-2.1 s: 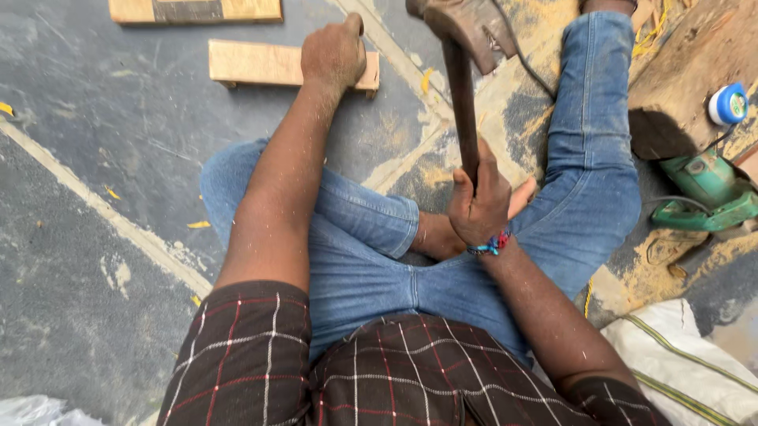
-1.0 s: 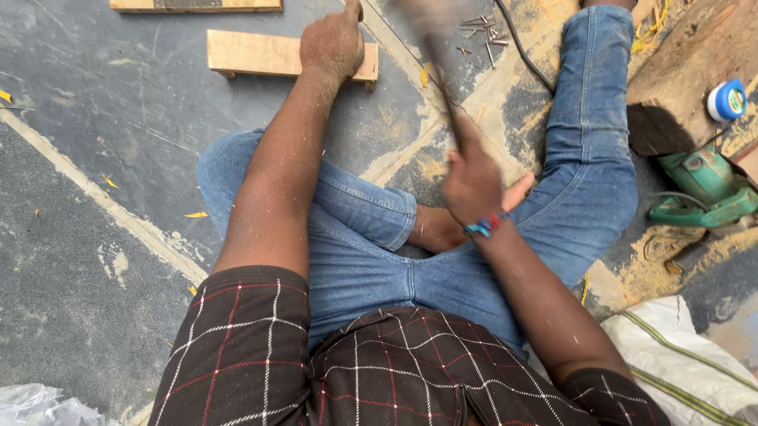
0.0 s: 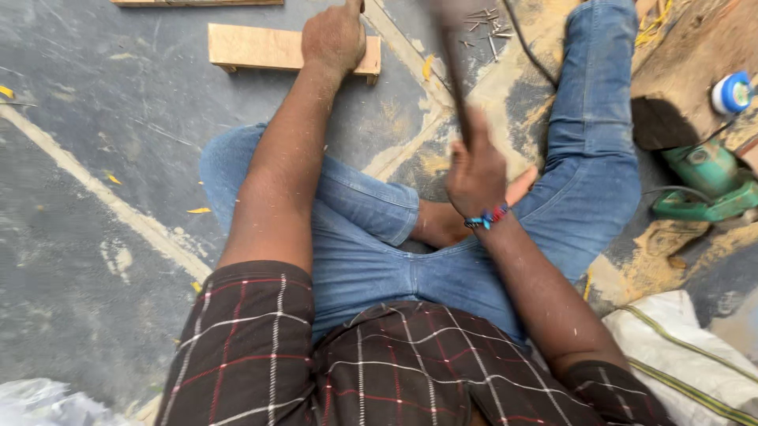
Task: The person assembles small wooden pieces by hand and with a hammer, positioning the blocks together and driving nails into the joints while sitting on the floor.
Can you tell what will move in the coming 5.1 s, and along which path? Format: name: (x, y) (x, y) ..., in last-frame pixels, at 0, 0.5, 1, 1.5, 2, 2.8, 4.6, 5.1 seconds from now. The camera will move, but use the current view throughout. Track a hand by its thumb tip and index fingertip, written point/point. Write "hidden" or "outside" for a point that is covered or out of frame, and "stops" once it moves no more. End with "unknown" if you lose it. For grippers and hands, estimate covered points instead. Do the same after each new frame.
claw hammer: (454, 62) (463, 81) (462, 69) (447, 72) (432, 78) (457, 74) (421, 102) (425, 141)
long plywood strip with end block: (293, 49) (301, 50) (293, 51) (289, 50) (289, 51) (290, 51) (286, 51) (260, 42)
right hand: (459, 149)/(474, 119) (457, 149)/(472, 122) (453, 147)/(464, 116) (446, 149)/(461, 123) (444, 152)/(458, 124) (455, 144)/(469, 115) (425, 161)/(414, 155) (424, 174)/(412, 176)

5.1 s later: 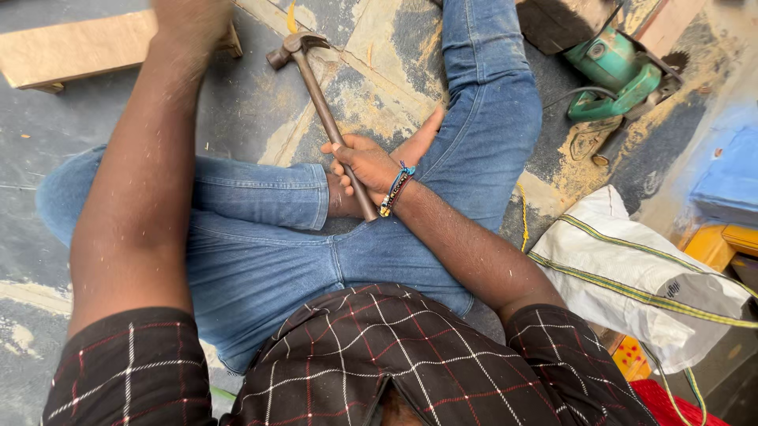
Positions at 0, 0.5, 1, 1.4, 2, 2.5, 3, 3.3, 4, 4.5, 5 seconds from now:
claw hammer: (322, 109) (313, 131) (275, 141) stops
long plywood strip with end block: (112, 45) (112, 45) (112, 45) (60, 39) (81, 60) (62, 47) (122, 68) (155, 72) (165, 85) (163, 82) (133, 74)
right hand: (335, 145)/(325, 149) (314, 153)/(315, 159) (306, 143)/(314, 117) (192, 52)/outside (185, 59)/outside (187, 59)/(161, 21) (177, 49)/(170, 39) (169, 49)/(170, 31) (190, 64)/(182, 54) (186, 61)/(182, 49) (186, 46)/(181, 36)

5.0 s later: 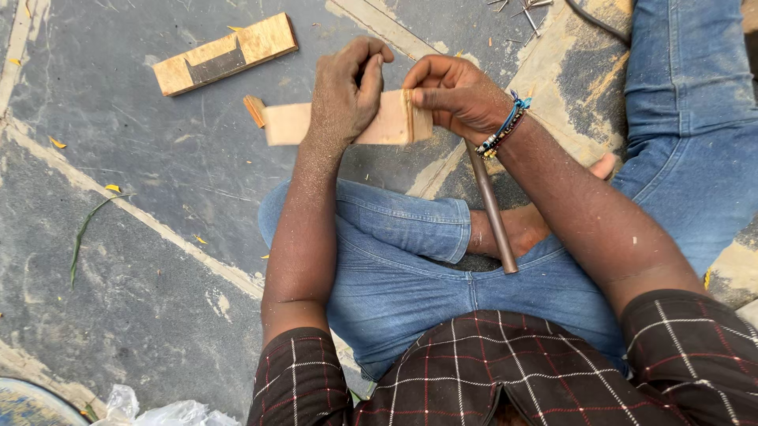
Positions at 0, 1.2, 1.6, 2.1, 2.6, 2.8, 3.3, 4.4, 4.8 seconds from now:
claw hammer: (481, 172) (489, 118) (465, 77) (442, 77) (437, 78) (430, 86) (432, 83) (464, 53) (415, 68)
long plywood strip with end block: (349, 122) (319, 112) (323, 98) (327, 100) (326, 99) (326, 97) (324, 97) (322, 95) (323, 88)
left hand: (375, 63)/(384, 62) (373, 62)/(376, 59) (379, 64)/(380, 57) (383, 67)/(386, 59) (386, 65)/(368, 42) (385, 65)/(368, 43) (385, 67)/(369, 44) (352, 65)/(342, 34) (353, 64)/(347, 34)
right hand: (419, 99)/(413, 91) (483, 141)/(480, 124) (475, 139)/(484, 144) (480, 137)/(477, 129) (479, 134)/(479, 121) (477, 135)/(482, 120) (478, 133)/(484, 106) (500, 98)/(511, 55) (483, 115)/(479, 83)

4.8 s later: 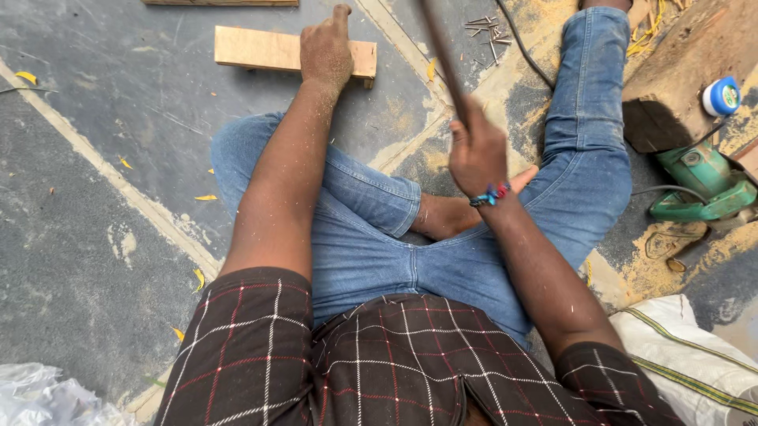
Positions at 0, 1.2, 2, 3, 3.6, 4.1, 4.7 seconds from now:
claw hammer: (443, 57) (461, 64) (471, 58) (516, 87) (498, 103) (472, 94) (450, 117)
long plywood strip with end block: (294, 52) (298, 52) (308, 59) (325, 34) (351, 33) (387, 49) (365, 88)
left hand: (338, 44)/(346, 14) (342, 38)/(350, 18) (353, 38)/(358, 23) (396, 41)/(383, 34) (413, 51)/(397, 37) (362, 2)/(369, 20) (325, 16)/(350, 34)
right hand: (458, 127)/(465, 100) (455, 132)/(465, 102) (469, 131)/(482, 109) (448, 137)/(443, 129) (432, 142)/(428, 146) (419, 143)/(420, 146) (419, 153)/(433, 150)

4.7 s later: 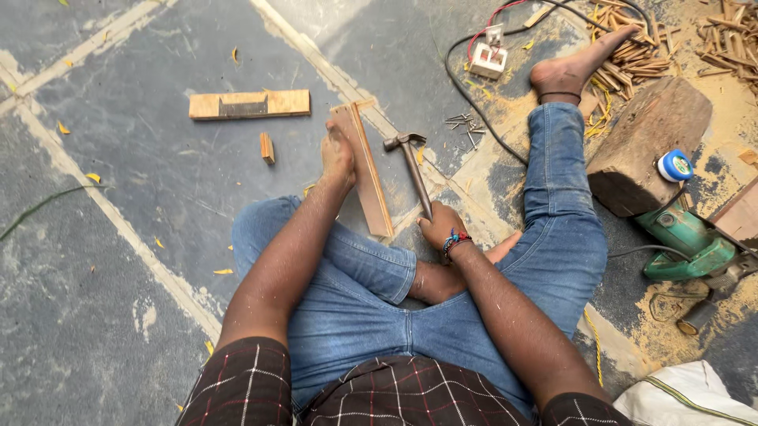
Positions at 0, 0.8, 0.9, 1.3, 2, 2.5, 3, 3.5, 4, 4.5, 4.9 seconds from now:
claw hammer: (417, 180) (409, 155) (404, 157) (394, 153) stops
long plywood strip with end block: (365, 169) (368, 159) (361, 162) (358, 169) (354, 182) (331, 174) (331, 174) (322, 171) (298, 147) (264, 141) (277, 147)
small plywood block: (267, 148) (267, 148) (267, 148) (267, 148) (331, 157) (372, 163) (407, 159) (415, 160) (394, 170) (382, 177) (379, 176)
left hand: (328, 120)/(351, 130) (307, 134)/(307, 142) (307, 130)/(304, 138) (309, 144)/(293, 152) (262, 132)/(257, 128) (359, 165)/(366, 144) (369, 189)/(371, 150) (356, 191)/(362, 158) (340, 143)/(321, 110) (200, 111)/(199, 115) (215, 115)/(214, 122)
right hand: (421, 218)/(434, 214) (397, 210)/(407, 179) (393, 215)/(405, 180) (395, 214)/(403, 187) (400, 213)/(395, 183) (383, 186)/(388, 157) (402, 165)/(409, 154) (416, 160)/(413, 157) (400, 174)/(399, 157) (389, 186)/(388, 164) (388, 185)/(388, 168)

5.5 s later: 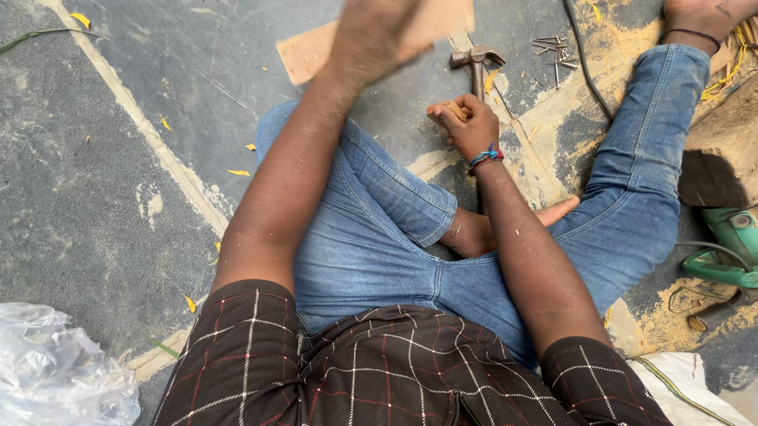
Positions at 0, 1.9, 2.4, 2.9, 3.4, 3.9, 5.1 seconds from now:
long plywood strip with end block: (377, 30) hidden hidden (296, 42) (306, 31) (323, 39) (336, 54)
small plywood block: (451, 114) (426, 107) (425, 107) (422, 105) (405, 123) (391, 124) (409, 137)
right hand: (436, 110)/(450, 114) (430, 115)/(441, 119) (428, 116)/(440, 119) (426, 118)/(439, 120) (407, 131)/(422, 123) (393, 128)/(393, 85) (417, 130)/(415, 113)

